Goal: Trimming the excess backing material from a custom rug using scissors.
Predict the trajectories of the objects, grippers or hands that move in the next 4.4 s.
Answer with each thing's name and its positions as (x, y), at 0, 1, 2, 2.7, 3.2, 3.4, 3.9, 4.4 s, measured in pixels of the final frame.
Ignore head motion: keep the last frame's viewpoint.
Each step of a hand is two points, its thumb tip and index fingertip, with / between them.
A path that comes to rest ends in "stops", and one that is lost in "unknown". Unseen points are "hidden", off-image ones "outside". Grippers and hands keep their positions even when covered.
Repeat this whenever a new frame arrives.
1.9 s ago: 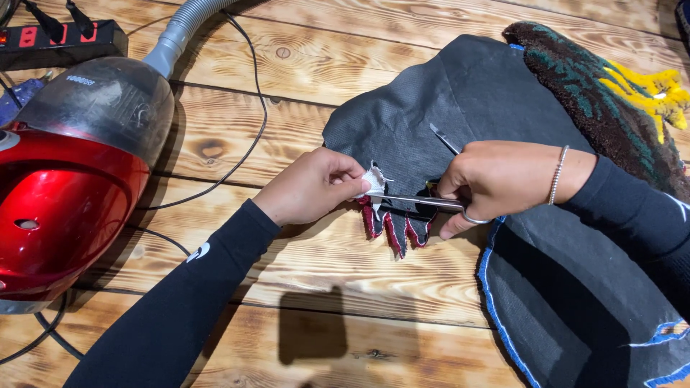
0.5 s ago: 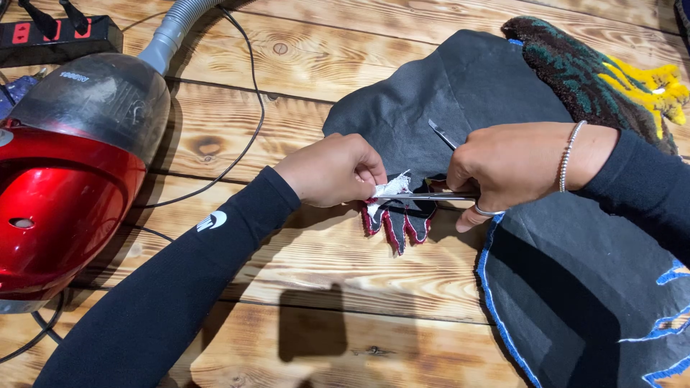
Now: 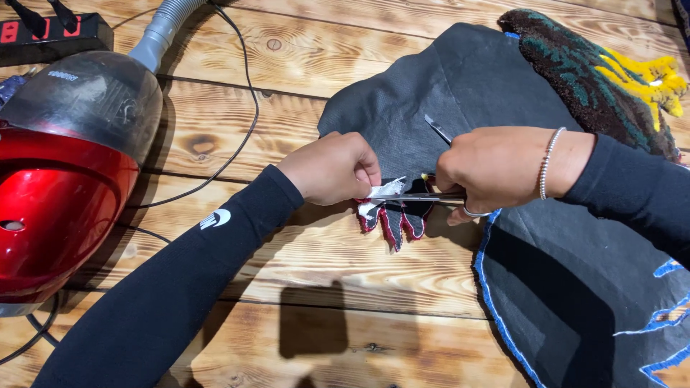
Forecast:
white strip of rug backing: (386, 190) (386, 192) (390, 192) (387, 195) (384, 196) (383, 193) (374, 189) (370, 190)
left hand: (365, 190)/(372, 186) (366, 192)/(370, 187) (370, 192)/(376, 188) (368, 195)/(373, 188) (364, 195)/(370, 188) (365, 196)/(369, 187) (358, 194)/(352, 195) (359, 193)/(354, 195)
right hand: (450, 231)/(462, 202) (454, 239)/(482, 217) (454, 231)/(497, 205) (444, 240)/(463, 213) (440, 250)/(469, 226) (439, 247)/(479, 226) (440, 242)/(453, 205) (440, 241)/(452, 207)

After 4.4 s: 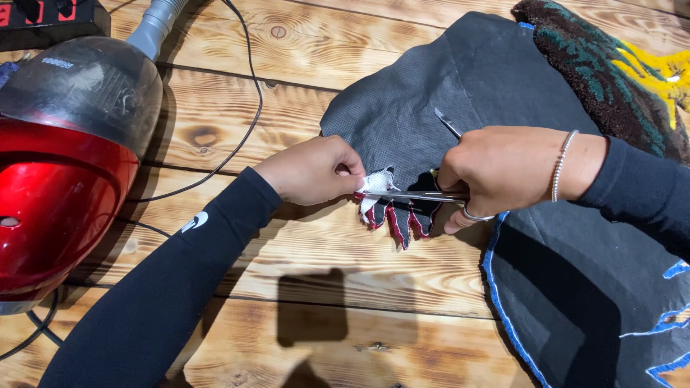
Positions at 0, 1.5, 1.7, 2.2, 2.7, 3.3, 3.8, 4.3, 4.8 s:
metal scissors: (429, 196) (431, 186) (430, 187) (427, 184) (430, 189) (438, 194) (444, 214) (468, 258) (474, 276)
white strip of rug backing: (375, 183) (380, 181) (380, 183) (380, 182) (380, 185) (388, 188) (393, 207) (416, 245) (419, 262)
left hand: (364, 185)/(359, 188) (366, 180)/(357, 181) (364, 182)/(359, 182) (364, 184)/(358, 186) (366, 184)/(359, 186) (378, 181)/(368, 183) (380, 198)/(371, 201) (399, 240)/(395, 243) (407, 254)/(403, 256)
right hand: (447, 237)/(459, 202) (447, 230)/(466, 208) (448, 229)/(470, 201) (449, 216)/(454, 198) (445, 229)/(470, 201) (449, 236)/(479, 205) (455, 254)/(473, 225) (490, 305)/(518, 267) (492, 328)/(492, 297)

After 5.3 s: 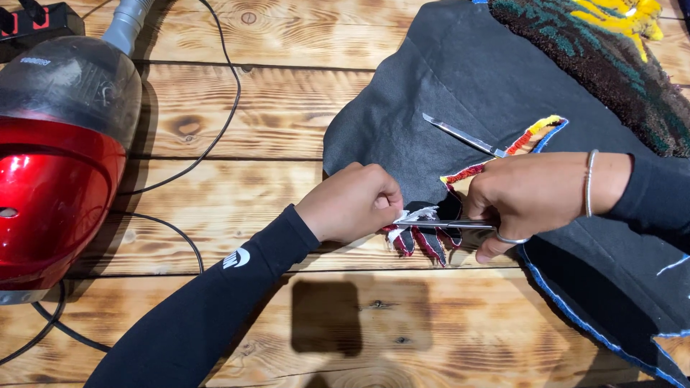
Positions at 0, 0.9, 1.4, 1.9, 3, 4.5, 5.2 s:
metal scissors: (461, 224) (447, 230) (450, 234) (452, 234) (454, 234) (456, 234) (461, 233)
white strip of rug backing: (412, 216) (394, 216) (395, 219) (398, 216) (399, 214) (405, 211) (404, 211)
left hand: (397, 210)/(394, 215) (384, 216)/(378, 217) (385, 219)/(378, 219) (385, 215)/(380, 218) (386, 212)/(382, 217) stops
right hand: (478, 270)/(486, 242) (482, 258)/(487, 234) (476, 272)/(488, 244) (474, 273)/(488, 246) (473, 274)/(485, 248) (477, 279)/(493, 249) (482, 279)/(505, 252)

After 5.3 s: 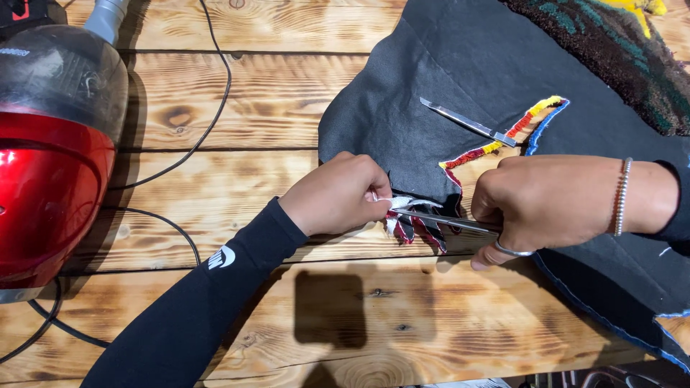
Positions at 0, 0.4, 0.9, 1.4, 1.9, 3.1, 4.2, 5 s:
right hand: (477, 271)/(504, 243) (474, 265)/(495, 238) (473, 264)/(498, 236) (472, 267)/(495, 238) (473, 261)/(484, 232) (472, 257)/(495, 234) (470, 269)/(491, 240) (471, 258)/(491, 232)

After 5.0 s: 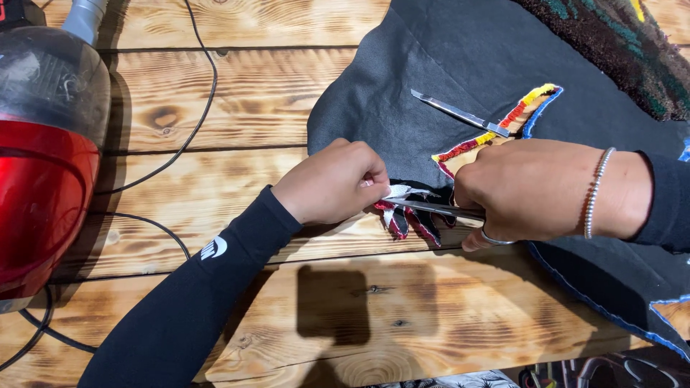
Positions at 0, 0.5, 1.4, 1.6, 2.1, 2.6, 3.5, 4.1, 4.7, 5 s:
metal scissors: (445, 210) (445, 213) (454, 214) (450, 212) (448, 209) (456, 205) (462, 204) (461, 202) (453, 206) (446, 213)
left hand: (387, 188)/(377, 195) (383, 189)/(377, 196) (377, 199)/(369, 197) (377, 195)/(368, 196) (383, 191)/(378, 192) (391, 185)/(386, 188) (391, 181)/(380, 185) (393, 183)/(383, 182) (391, 186)/(383, 185) (380, 194)/(378, 187)
right hand: (468, 251)/(488, 225) (462, 263)/(480, 230) (474, 263)/(509, 233) (468, 264)/(497, 231) (467, 259)/(497, 228) (475, 255)/(508, 223) (481, 260)/(517, 228) (477, 254)/(503, 223) (474, 252)/(500, 225) (462, 259)/(474, 231)

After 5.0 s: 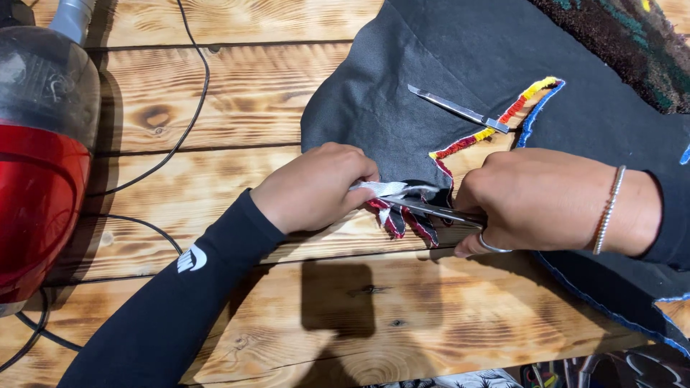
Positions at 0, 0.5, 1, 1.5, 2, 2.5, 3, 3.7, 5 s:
white strip of rug backing: (387, 189) (392, 190) (391, 193) (395, 191) (396, 189) (396, 185) (400, 186) stops
left hand: (374, 194)/(372, 187) (379, 191)/(372, 190) (376, 191)/(373, 193) (379, 191)/(374, 188) (384, 188)/(377, 182) (381, 187)/(371, 188) (387, 189)/(378, 182) stops
right hand: (458, 259)/(471, 230) (462, 260)/(473, 233) (455, 261)/(464, 229) (461, 263)/(472, 235) (463, 259)/(488, 232) (465, 268)/(491, 237) (463, 263)/(483, 231) (464, 264)/(483, 235) (457, 265)/(477, 230)

